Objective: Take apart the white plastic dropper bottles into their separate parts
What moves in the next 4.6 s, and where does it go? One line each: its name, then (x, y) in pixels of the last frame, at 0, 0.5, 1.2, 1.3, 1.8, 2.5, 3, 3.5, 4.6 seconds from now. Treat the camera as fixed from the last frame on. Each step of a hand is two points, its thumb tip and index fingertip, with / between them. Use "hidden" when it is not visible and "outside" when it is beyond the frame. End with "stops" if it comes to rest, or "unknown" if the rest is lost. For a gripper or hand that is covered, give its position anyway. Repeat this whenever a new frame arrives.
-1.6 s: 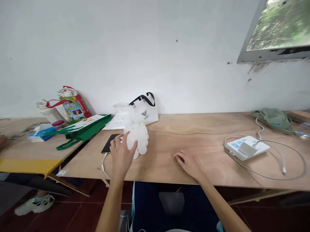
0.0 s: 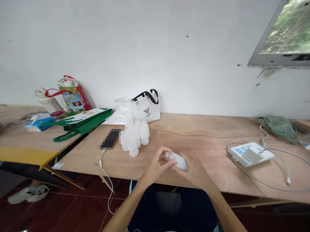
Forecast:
white plastic bottle: (179, 162) (173, 168) (191, 157) (191, 156) (194, 155) (187, 155) (177, 161) (176, 160) (185, 156)
clear plastic cap: (169, 156) (167, 162) (153, 146) (157, 149) (168, 151) (182, 143) stops
clear dropper nozzle: hidden hidden (182, 150) (182, 149) (186, 149) (179, 149) (168, 155) stops
white plastic screw ring: hidden hidden (185, 152) (185, 152) (188, 151) (180, 152) (170, 156) (170, 157) (179, 153)
left hand: (176, 161)/(172, 154) (171, 157)/(167, 166) (154, 146)/(153, 144) (159, 150)/(157, 147) (167, 155)/(169, 147) (181, 153)/(183, 148) (175, 155)/(171, 160) (169, 155)/(169, 160) (167, 153)/(165, 157)
right hand: (173, 166)/(176, 162) (169, 171)/(169, 165) (186, 158)/(189, 156) (186, 158)/(189, 156) (188, 156)/(190, 155) (181, 158)/(181, 156) (170, 165)/(175, 163) (171, 163)/(174, 157) (178, 158)/(178, 154)

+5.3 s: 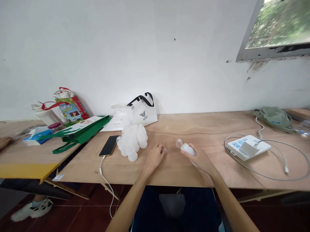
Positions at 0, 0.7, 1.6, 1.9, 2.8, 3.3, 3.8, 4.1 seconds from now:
white plastic bottle: (188, 151) (188, 151) (183, 155) (180, 154) (188, 146) (184, 149) (188, 141) (170, 129)
clear dropper nozzle: (164, 150) (174, 145) (165, 144) hidden hidden hidden hidden hidden
white plastic screw ring: (184, 148) (183, 147) (175, 151) (174, 151) (173, 146) (172, 146) (172, 144) (169, 144)
left hand: (164, 150)/(164, 151) (174, 146)/(175, 145) (180, 155)/(183, 146) (177, 145)/(175, 150) (174, 148)/(174, 145) (156, 147)/(161, 140) (169, 147)/(171, 146) (160, 147)/(160, 141)
right hand: (182, 151)/(185, 152) (181, 151)/(185, 152) (178, 158)/(182, 151) (179, 157)/(180, 152) (184, 148)/(189, 143) (182, 149)/(182, 144) (189, 143)/(192, 137) (170, 131)/(172, 126)

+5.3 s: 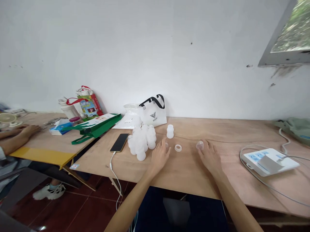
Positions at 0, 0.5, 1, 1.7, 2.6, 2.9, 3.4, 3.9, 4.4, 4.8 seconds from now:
white plastic bottle: (141, 153) (143, 153) (177, 164) (181, 164) (198, 159) (202, 156) (203, 157) (207, 152) (220, 150) (217, 152)
clear plastic cap: hidden hidden (166, 156) (172, 156) (187, 151) (192, 148) (194, 148) (197, 141) (202, 141) (201, 143)
white plastic screw ring: hidden hidden hidden hidden hidden hidden hidden (199, 145) (216, 145) (212, 148)
left hand: (168, 147)/(167, 139) (141, 147)/(138, 139) (174, 163)/(170, 155) (178, 159)/(175, 157) (190, 149)/(189, 148) (194, 145)/(193, 145) (199, 144)/(198, 147) (197, 131)/(198, 140) (211, 139)/(205, 139) (201, 140)/(203, 138)
right hand: (199, 148)/(200, 140) (195, 153)/(195, 147) (178, 170)/(176, 157) (177, 168)/(178, 165) (192, 160)/(193, 161) (197, 157)/(199, 155) (196, 157)/(198, 159) (203, 153)/(205, 150) (214, 149)/(219, 146) (211, 152)/(215, 149)

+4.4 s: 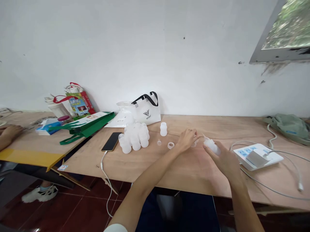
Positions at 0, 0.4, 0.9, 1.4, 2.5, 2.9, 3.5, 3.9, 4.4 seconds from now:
white plastic bottle: (212, 147) (209, 149) (191, 155) (182, 156) hidden hidden hidden (184, 158) (190, 148)
clear dropper nozzle: (205, 138) (201, 141) (185, 149) (176, 148) (160, 138) (160, 139) stops
white plastic screw ring: (207, 142) (204, 145) (187, 152) (178, 151) hidden hidden hidden (179, 153) (174, 143)
left hand: (203, 136)/(198, 137) (194, 138)/(196, 135) (187, 150)/(188, 151) (176, 148)/(178, 150) (157, 141)/(160, 140) (158, 138)/(159, 139) (163, 143)/(166, 137) (181, 154)/(182, 154) (175, 144)/(174, 140)
right hand: (205, 146)/(211, 143) (203, 149)/(206, 146) (189, 156)/(191, 152) (180, 157)/(181, 154) unknown

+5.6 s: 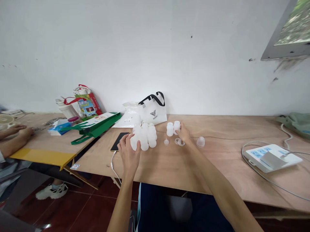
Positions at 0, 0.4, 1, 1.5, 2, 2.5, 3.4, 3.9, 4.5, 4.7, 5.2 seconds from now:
white plastic bottle: (152, 139) (152, 139) (152, 139) (153, 141) (186, 161) (190, 155) (215, 147) (230, 149) (194, 158) (193, 157) (197, 159)
clear plastic cap: hidden hidden hidden hidden (179, 148) (181, 146) (203, 132) (203, 135) (202, 138) stops
clear dropper nozzle: hidden hidden hidden hidden hidden hidden (206, 137) (226, 130) (185, 151) (184, 151) (164, 136)
white plastic screw ring: hidden hidden hidden hidden hidden hidden (209, 141) (227, 137) (188, 154) (187, 153) (190, 152)
left hand: (138, 140)/(135, 135) (136, 143)/(128, 134) (135, 143)/(128, 133) (154, 134)/(150, 131) (182, 156)/(180, 142) (187, 150)/(188, 146) (200, 125)/(199, 126) unknown

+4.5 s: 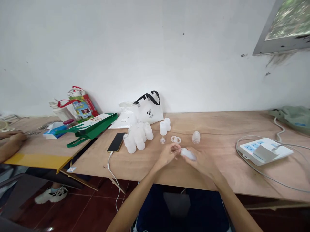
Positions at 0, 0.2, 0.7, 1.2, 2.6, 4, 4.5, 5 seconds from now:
white plastic bottle: (189, 155) (188, 154) (191, 156) (191, 156) (191, 156) (195, 145) (182, 134) (170, 128)
clear dropper nozzle: (180, 149) (178, 148) (160, 134) (163, 137) stops
white plastic screw ring: (184, 151) (182, 151) (184, 149) (185, 149) (185, 149) (180, 139) stops
left hand: (184, 150)/(182, 150) (183, 149)/(181, 149) (160, 135)/(161, 136) (161, 137)/(162, 137) (163, 139)/(164, 135) (180, 141)/(183, 140) (169, 144)/(172, 142) (134, 141)/(133, 137)
right hand: (185, 156)/(184, 154) (183, 155)/(182, 152) (186, 152)/(185, 152) (186, 151)/(185, 152) (186, 151)/(186, 154) (191, 146)/(194, 140) (181, 136)/(183, 129) (170, 128)/(172, 124)

